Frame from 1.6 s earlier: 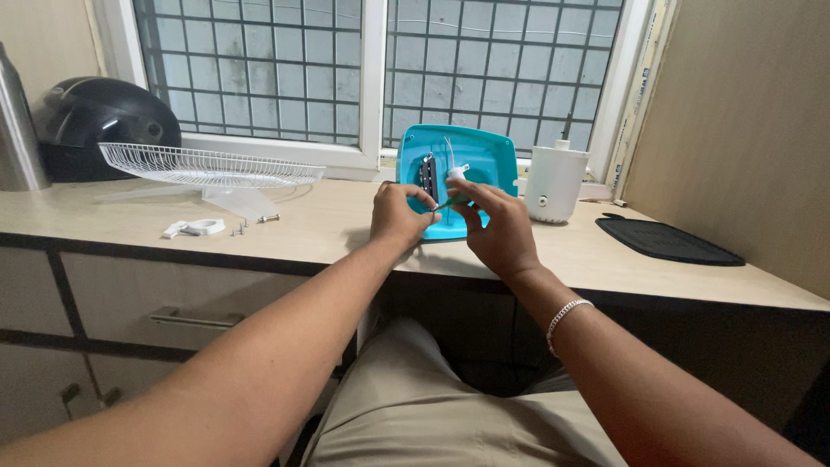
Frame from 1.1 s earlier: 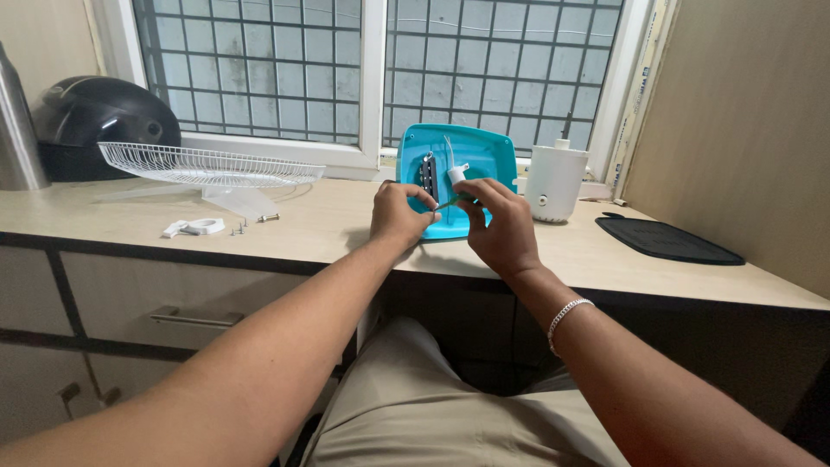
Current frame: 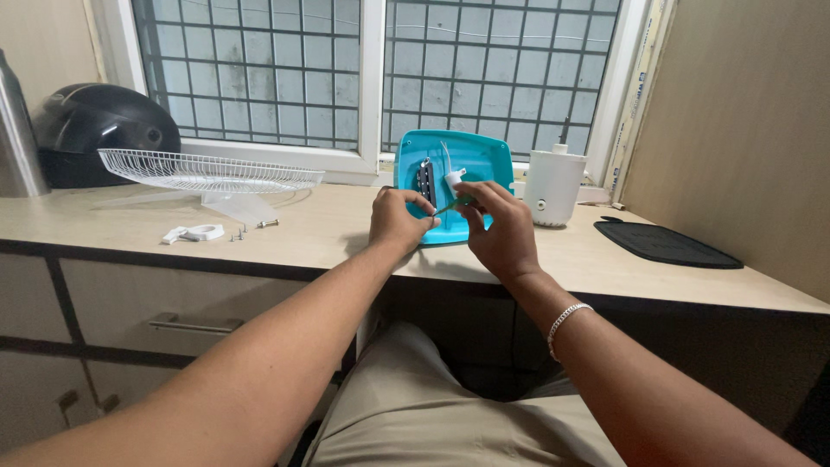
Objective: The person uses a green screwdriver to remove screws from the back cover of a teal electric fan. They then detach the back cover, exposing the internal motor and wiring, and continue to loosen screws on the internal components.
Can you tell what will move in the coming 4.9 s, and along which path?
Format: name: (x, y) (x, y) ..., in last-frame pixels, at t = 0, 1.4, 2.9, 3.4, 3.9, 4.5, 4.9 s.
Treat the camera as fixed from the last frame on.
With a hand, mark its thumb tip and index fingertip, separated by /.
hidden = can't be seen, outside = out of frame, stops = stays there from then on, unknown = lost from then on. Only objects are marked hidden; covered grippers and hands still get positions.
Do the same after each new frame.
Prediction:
green screwdriver: (456, 204) (455, 206) (481, 197) (479, 186) (475, 199) (504, 197) (494, 200)
left hand: (436, 224)/(428, 214) (436, 224)/(429, 215) (439, 216)/(427, 212) (435, 184)/(424, 189) (456, 204)/(454, 197) (460, 212)/(458, 190) (463, 214)/(463, 202)
right hand: (458, 207)/(455, 184) (458, 205)/(459, 175) (486, 200)/(492, 196) (473, 193)/(479, 202) (459, 203)/(460, 205) (476, 201)/(472, 209) (469, 207)/(467, 215)

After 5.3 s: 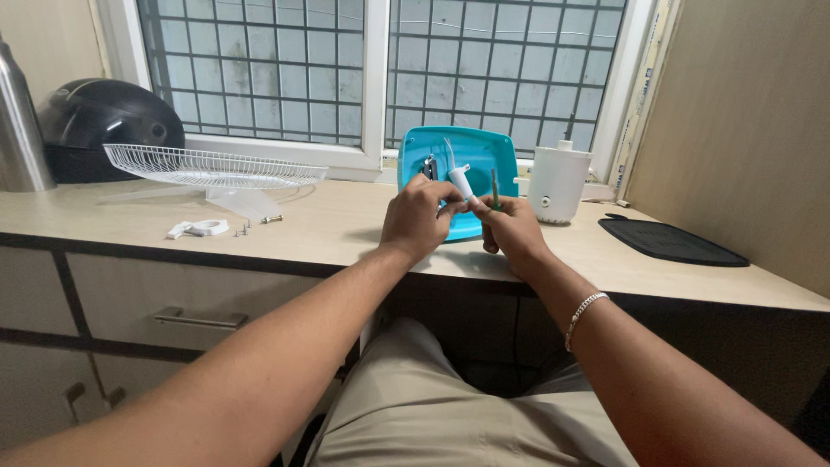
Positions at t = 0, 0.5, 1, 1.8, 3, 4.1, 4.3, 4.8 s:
green screwdriver: (495, 196) (488, 197) (441, 208) (375, 205) (478, 197) (451, 224) (451, 223) (469, 216)
teal fan housing: (459, 183) (459, 183) (459, 183) (459, 183) (460, 181) (448, 167) (443, 167) (432, 172)
small metal screw: (467, 200) (440, 195) (321, 190) hidden (283, 224) stops
left hand: (463, 205)/(458, 206) (439, 199)/(437, 197) (320, 193)/(317, 187) (265, 213)/(267, 212) (423, 208)/(374, 169) (423, 194)/(408, 155) (411, 196)/(402, 172) (402, 222)/(396, 201)
right hand: (473, 201)/(465, 213) (468, 204)/(463, 222) (426, 216)/(426, 232) (358, 215)/(351, 231) (463, 202)/(459, 213) (453, 241)/(451, 232) (455, 241)/(453, 231) (469, 237)/(465, 234)

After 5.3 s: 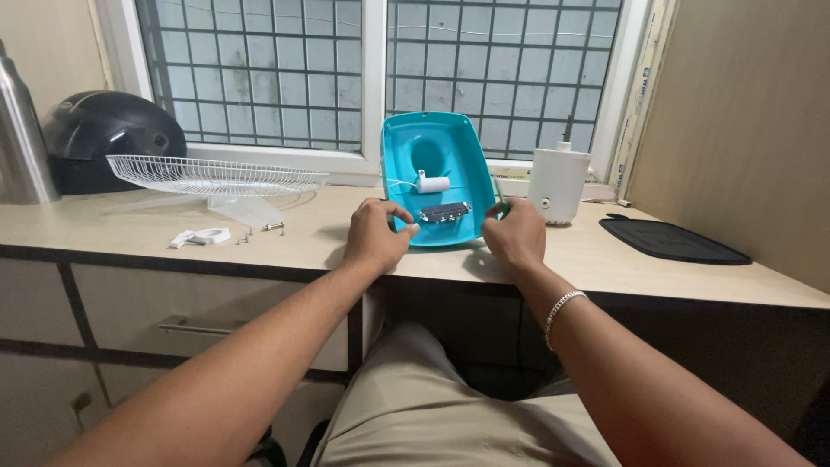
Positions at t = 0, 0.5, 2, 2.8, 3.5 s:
green screwdriver: (501, 202) (481, 178) (487, 188) (490, 191) (491, 212)
left hand: (414, 228)/(406, 222) (420, 234)/(410, 231) (430, 214)/(421, 192) (433, 224)/(432, 208) (434, 227)/(428, 215)
right hand: (492, 221)/(490, 215) (480, 187)/(468, 187) (465, 184)/(469, 207) (472, 185)/(478, 205) (479, 195)/(476, 212)

